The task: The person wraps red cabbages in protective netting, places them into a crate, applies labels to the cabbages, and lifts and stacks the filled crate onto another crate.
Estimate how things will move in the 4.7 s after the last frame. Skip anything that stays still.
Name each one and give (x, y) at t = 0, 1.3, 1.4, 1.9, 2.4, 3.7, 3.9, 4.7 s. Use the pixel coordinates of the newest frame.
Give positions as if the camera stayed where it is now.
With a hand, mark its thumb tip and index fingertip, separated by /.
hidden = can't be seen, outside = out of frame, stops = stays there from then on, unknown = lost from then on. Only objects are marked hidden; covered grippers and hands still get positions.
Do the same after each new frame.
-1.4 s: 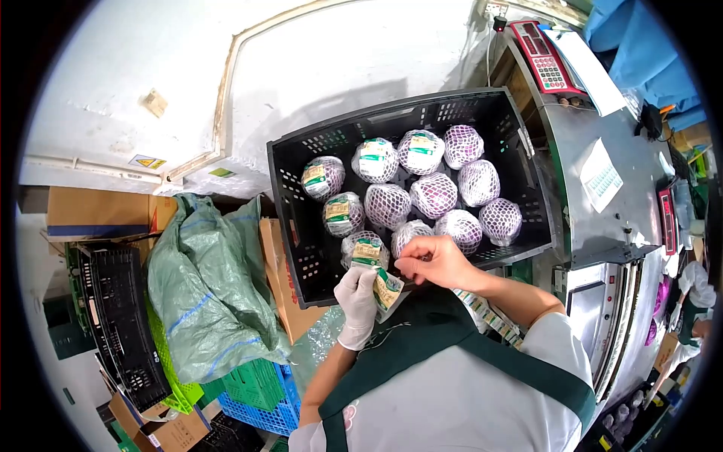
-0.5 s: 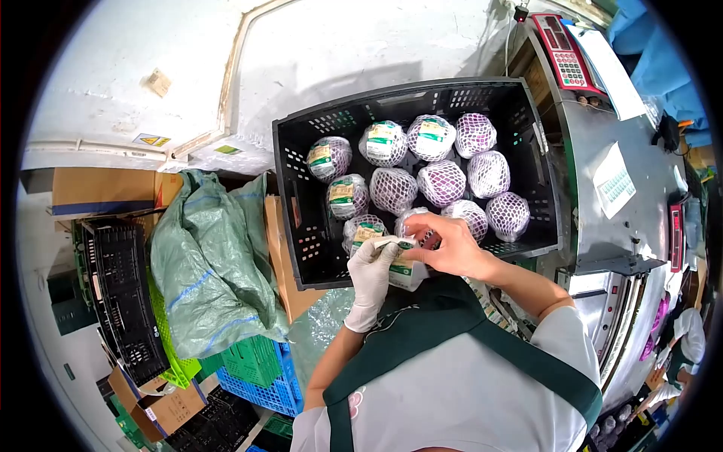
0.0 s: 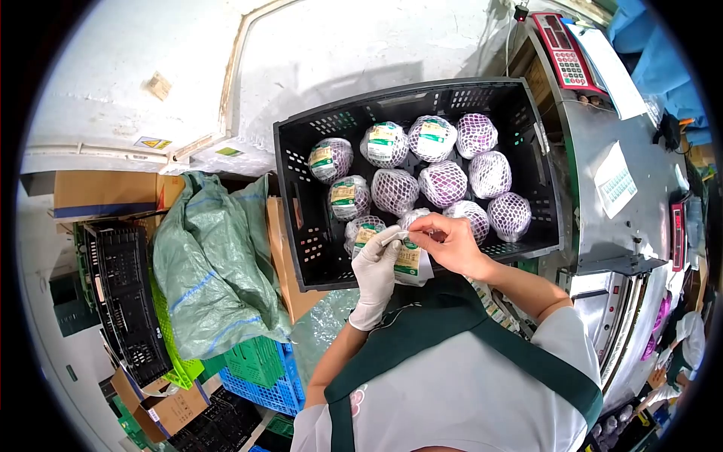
strip of green and white labels: (409, 260) (427, 244) (437, 246) (402, 240) (417, 250) (253, 298) (316, 276) (354, 279)
green and white product label: hidden (434, 175) (463, 124) (469, 136) (476, 132) stops
green and white product label: hidden hidden hidden (398, 234) (417, 241) (390, 192) (385, 189) (393, 192)
left hand: (399, 240)/(397, 230) (430, 261)/(427, 243) (433, 263)/(433, 250) (403, 255)/(403, 251) (412, 274)/(410, 262) (258, 306)/(251, 296) (317, 297)/(316, 281) (350, 261)/(343, 245)
right hand: (411, 239)/(410, 229) (447, 163)/(449, 161) (472, 119)/(478, 118) (464, 141)/(473, 109) (441, 206)/(431, 198) (379, 206)/(378, 180) (372, 207)/(370, 182) (367, 269)/(368, 261)

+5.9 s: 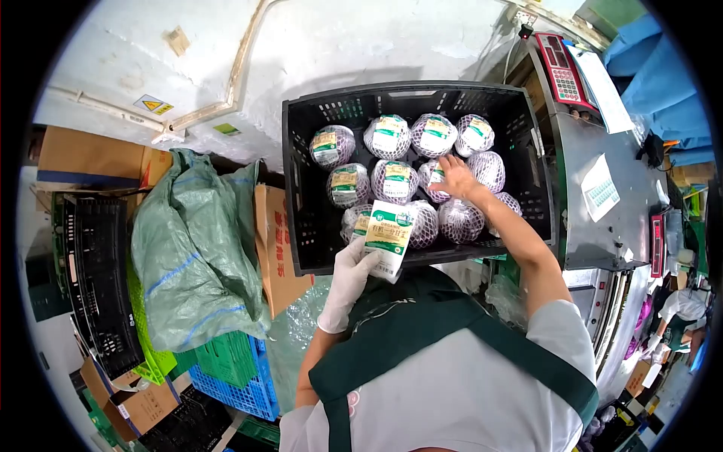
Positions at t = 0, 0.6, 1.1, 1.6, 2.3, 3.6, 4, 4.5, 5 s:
strip of green and white labels: (386, 240) (401, 263) (419, 253) (415, 255) (382, 264) (415, 251) (380, 236) (414, 244) (433, 273)
green and white product label: (387, 234) (404, 257) (485, 173) stops
green and white product label: hidden hidden (422, 243) (418, 243) (432, 176) hidden (420, 221) stops
green and white product label: hidden hidden hidden hidden (385, 252) (446, 191) (460, 217) (463, 216) (466, 216)
green and white product label: hidden hidden hidden hidden hidden hidden (384, 221) (421, 230) (439, 270)
left hand: (379, 255)/(382, 239) (396, 249)/(391, 249) (413, 271)/(411, 259) (409, 275)/(406, 257) (376, 278)/(367, 263) (411, 259)/(399, 236) (377, 246)/(368, 232) (408, 260)/(401, 238) (433, 260)/(415, 259)
right hand: (429, 185)/(440, 158) (421, 240)/(422, 237) (488, 160)/(506, 141) (447, 193)/(443, 183) (433, 171)/(439, 171) (458, 182)/(454, 179) (460, 216)/(472, 192) (446, 226)/(442, 206) (474, 237)/(470, 236)

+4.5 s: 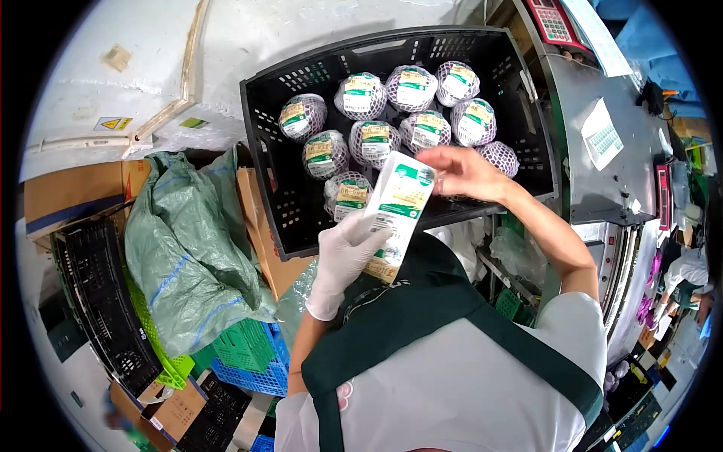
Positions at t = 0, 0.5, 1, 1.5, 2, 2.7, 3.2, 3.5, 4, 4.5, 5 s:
strip of green and white labels: (395, 215) (417, 246) (426, 238) (434, 231) (433, 220) (402, 253) (484, 344) (509, 377) (519, 372) (524, 369) (528, 370)
white sheet of small green stickers: (600, 136) (600, 136) (600, 136) (600, 136) (600, 136) (600, 136) (600, 136) (600, 136) (600, 136) (600, 136) (634, 191)
green and white product label: (401, 198) (424, 243) (434, 230) (488, 147) (490, 164) (499, 161) stops
left hand: (390, 234)/(380, 210) (418, 231)/(398, 232) (421, 231)/(421, 213) (427, 241)/(417, 232) (430, 231)/(420, 228) (386, 271)/(384, 260) (486, 344)/(496, 335) (509, 387)/(514, 375) (544, 343)/(545, 339) (604, 199)/(609, 190) (625, 183)/(637, 184)
right hand: (430, 189)/(425, 167) (463, 201)/(458, 200) (437, 237)/(436, 231) (501, 141)/(507, 144) (492, 186)/(491, 140) (458, 199)/(453, 178) (487, 354)/(494, 348) (513, 391)/(509, 389) (537, 372)/(525, 377) (542, 372)/(533, 375) (589, 342)/(588, 338)

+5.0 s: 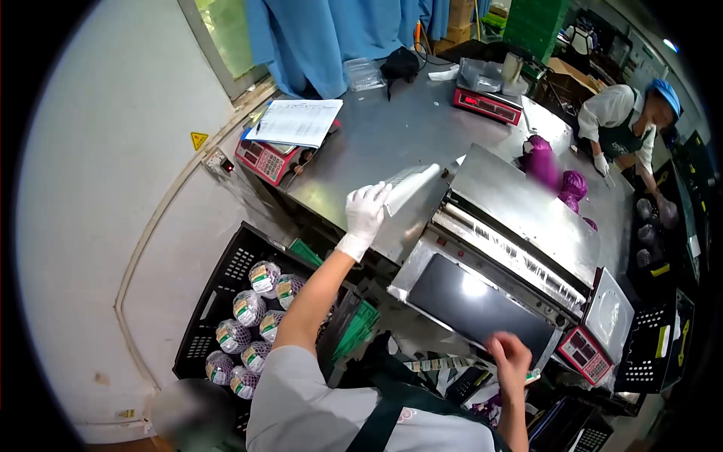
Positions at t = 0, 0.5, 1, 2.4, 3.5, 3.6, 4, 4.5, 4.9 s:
white sheet of small green stickers: (407, 186) (373, 327) (343, 427) (232, 406) (231, 421) (232, 425) (228, 432) (217, 427) (219, 417)
left hand: (379, 205)/(387, 189) (386, 401)/(370, 382) (302, 419)/(298, 411) (204, 402)/(209, 404) (204, 422)/(209, 422) (204, 426)/(209, 425) (206, 439)/(209, 437) (204, 442)/(203, 439) (202, 428)/(200, 424)
right hand: (493, 340)/(492, 336) (387, 344)/(380, 328) (339, 418)/(339, 405) (259, 273)/(263, 276) (247, 306)/(252, 298) (251, 303)/(256, 296) (224, 332)/(224, 325) (229, 334)/(229, 330) (215, 395)/(202, 381)

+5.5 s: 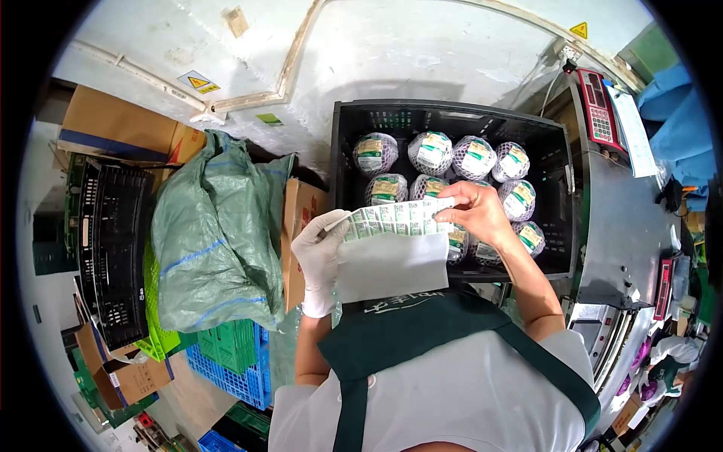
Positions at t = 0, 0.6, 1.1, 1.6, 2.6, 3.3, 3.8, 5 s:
white sheet of small green stickers: (393, 243) (385, 254) (379, 258) (317, 273) (319, 273) (342, 262) (389, 253) (423, 268)
left hand: (347, 225)/(341, 212) (333, 225)/(332, 221) (339, 225)/(339, 220) (269, 256)/(271, 253) (265, 253)/(268, 251) (285, 235)/(290, 235) (346, 221)/(347, 219) (389, 231)/(388, 231)
right hand: (438, 212)/(438, 200) (437, 191)/(444, 197) (394, 228)/(400, 218) (378, 155)/(383, 156) (395, 197)/(410, 192) (474, 195)/(482, 195) (491, 208)/(499, 200) (516, 194)/(516, 196)

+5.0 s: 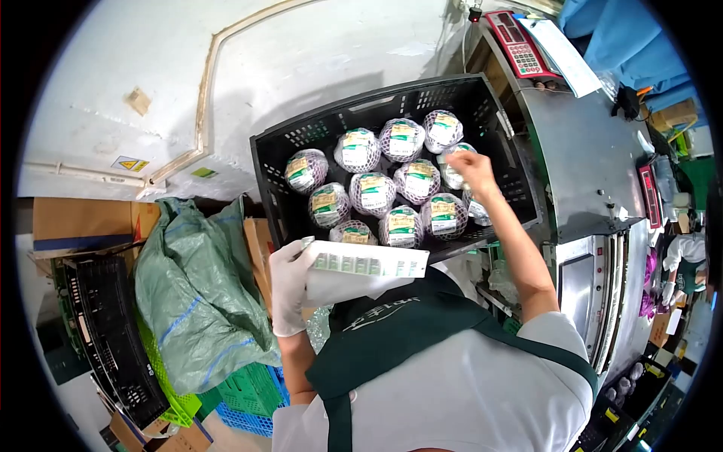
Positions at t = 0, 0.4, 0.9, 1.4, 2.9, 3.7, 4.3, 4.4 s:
white sheet of small green stickers: (364, 269) (358, 264) (348, 264) (339, 265) (334, 276) (260, 318) (262, 297) (265, 296)
left hand: (316, 245)/(318, 244) (310, 243)/(313, 246) (300, 244)/(303, 243) (292, 247)/(295, 246) (309, 259)/(311, 257) (223, 326)/(219, 319) (221, 301)/(221, 293) (223, 299)/(223, 290)
right hand: (446, 161)/(448, 163) (470, 166)/(476, 170) (497, 198)/(500, 196) (489, 209)/(497, 199) (310, 253)/(304, 238) (363, 242)/(368, 244) (317, 230)/(315, 223) (296, 241)/(285, 216)

